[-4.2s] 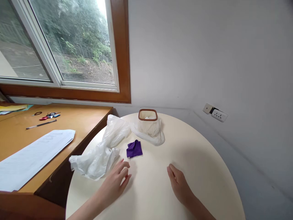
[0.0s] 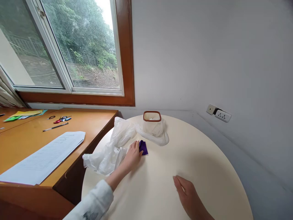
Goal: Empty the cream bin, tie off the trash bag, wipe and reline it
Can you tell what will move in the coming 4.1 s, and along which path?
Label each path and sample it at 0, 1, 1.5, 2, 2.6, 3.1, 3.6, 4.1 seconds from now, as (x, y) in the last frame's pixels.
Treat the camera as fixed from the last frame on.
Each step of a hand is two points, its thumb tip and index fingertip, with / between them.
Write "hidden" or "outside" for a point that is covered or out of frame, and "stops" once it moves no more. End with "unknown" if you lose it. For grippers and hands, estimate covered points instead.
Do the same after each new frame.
purple cloth: (143, 148) (171, 128) (164, 118) (178, 135) (174, 147) (192, 153) (175, 164) (174, 162)
cream bin: (152, 125) (152, 125) (154, 125) (163, 146) (158, 158) stops
brown bin rim ring: (152, 116) (152, 116) (154, 117) (163, 136) (158, 147) stops
white trash bag with paper waste: (154, 131) (154, 131) (156, 132) (165, 154) (162, 170) stops
left hand: (141, 152)/(141, 147) (144, 125)/(139, 119) (156, 126)/(153, 118) (166, 151)/(153, 132) (158, 164)/(145, 141) (146, 166)/(137, 137) (152, 168)/(145, 135) (155, 168)/(145, 136)
right hand: (174, 178)/(182, 190) (173, 125)/(169, 129) (163, 115)/(157, 118) (176, 132)/(164, 133) (173, 144)/(167, 143) (189, 144)/(183, 140) (167, 163)/(166, 166) (166, 160)/(167, 163)

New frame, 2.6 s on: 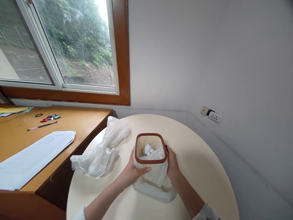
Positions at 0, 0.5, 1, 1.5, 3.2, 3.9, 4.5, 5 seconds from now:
purple cloth: (167, 149) (184, 154) (167, 166) (166, 165) (180, 140) (190, 148) (185, 154) (180, 161)
cream bin: (151, 159) (151, 160) (150, 160) (150, 159) (150, 156) (149, 151) stops
brown bin rim ring: (151, 148) (151, 148) (150, 148) (150, 147) (156, 122) (176, 137) (178, 141) (178, 141)
white trash bag with paper waste: (154, 172) (153, 172) (151, 174) (152, 173) (153, 169) (153, 165) stops
left hand: (150, 166)/(138, 142) (137, 168)/(130, 138) (144, 170)/(138, 136) (147, 170)/(138, 137) (147, 167)/(135, 138) (146, 163)/(133, 136) (145, 159)/(132, 136) (126, 157)/(125, 149)
right hand: (166, 145)/(161, 144) (181, 145)/(176, 141) (159, 165)/(158, 168) (158, 162)/(159, 165) (172, 137)/(170, 137) (187, 146)/(185, 146) (190, 143)/(189, 148) (175, 157)/(175, 161)

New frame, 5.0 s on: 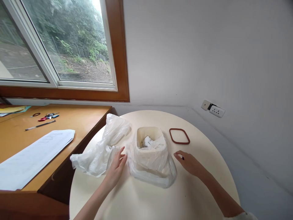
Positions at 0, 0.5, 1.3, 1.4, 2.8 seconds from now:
purple cloth: (181, 157) (178, 165) (197, 148) (196, 147) (169, 143)
cream bin: (151, 149) (151, 149) (151, 149) (151, 149) (144, 138)
white trash bag with paper waste: (152, 161) (152, 158) (149, 145) (149, 144) (143, 133)
left hand: (126, 155)/(125, 146) (130, 149)/(132, 150) (108, 139)/(107, 148) (109, 139)/(109, 145) (138, 147)/(128, 128)
right hand: (176, 153)/(176, 157) (174, 156)/(174, 158) (195, 134)/(192, 127) (194, 134)/(191, 127) (164, 140)/(164, 145)

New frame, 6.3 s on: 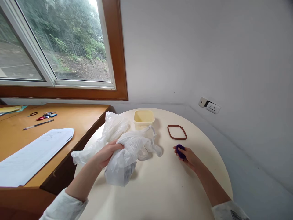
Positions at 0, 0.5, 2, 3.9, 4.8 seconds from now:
purple cloth: (181, 152) (164, 145) hidden (164, 142) (164, 142)
white trash bag with paper waste: (128, 156) (126, 156) (131, 172) (153, 187) (151, 162)
left hand: (126, 147)/(126, 143) (130, 144)/(132, 140) (147, 153)/(151, 141) (134, 167)/(133, 174) (150, 152)/(150, 141)
right hand: (177, 148)/(174, 149) (163, 147)/(162, 143) (160, 153)/(160, 154) (135, 165)/(134, 157) (158, 150)/(157, 140)

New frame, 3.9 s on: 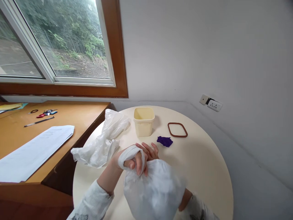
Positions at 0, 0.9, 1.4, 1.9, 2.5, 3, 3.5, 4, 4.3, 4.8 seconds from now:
white trash bag with paper waste: (152, 185) (150, 160) (148, 164) (148, 158) (151, 159) (150, 166) (146, 162) (145, 165) (149, 163) (153, 160)
left hand: (132, 165)/(132, 171) (149, 150)/(150, 139) (152, 154)/(153, 144) (150, 150)/(145, 135) (153, 156)/(151, 145) (154, 157)/(152, 154) (149, 151)/(148, 149) (146, 156)/(148, 154) (151, 152)/(154, 153) (152, 152)/(154, 155)
right hand: (135, 162)/(133, 154) (158, 148)/(156, 138) (154, 152)/(149, 150) (159, 144)/(157, 138) (156, 147)/(153, 142) (153, 154)/(152, 155) (151, 151)/(152, 150) (148, 153)/(147, 154) (154, 151)/(152, 151) (158, 146)/(155, 146)

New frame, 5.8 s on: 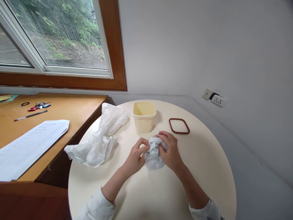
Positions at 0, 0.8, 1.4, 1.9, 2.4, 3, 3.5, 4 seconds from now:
left hand: (145, 153)/(152, 155) (147, 146)/(141, 151) (148, 145)/(145, 138) (155, 153)/(149, 141) (151, 152)/(149, 144) (156, 156)/(150, 138) (154, 153)/(153, 144) (154, 155)/(154, 145)
right hand: (162, 145)/(157, 139) (162, 141)/(161, 141) (155, 146)/(153, 145) (153, 146)/(153, 148) (158, 141)/(158, 144) (152, 146)/(152, 143) (163, 141)/(164, 144) (167, 134)/(167, 132)

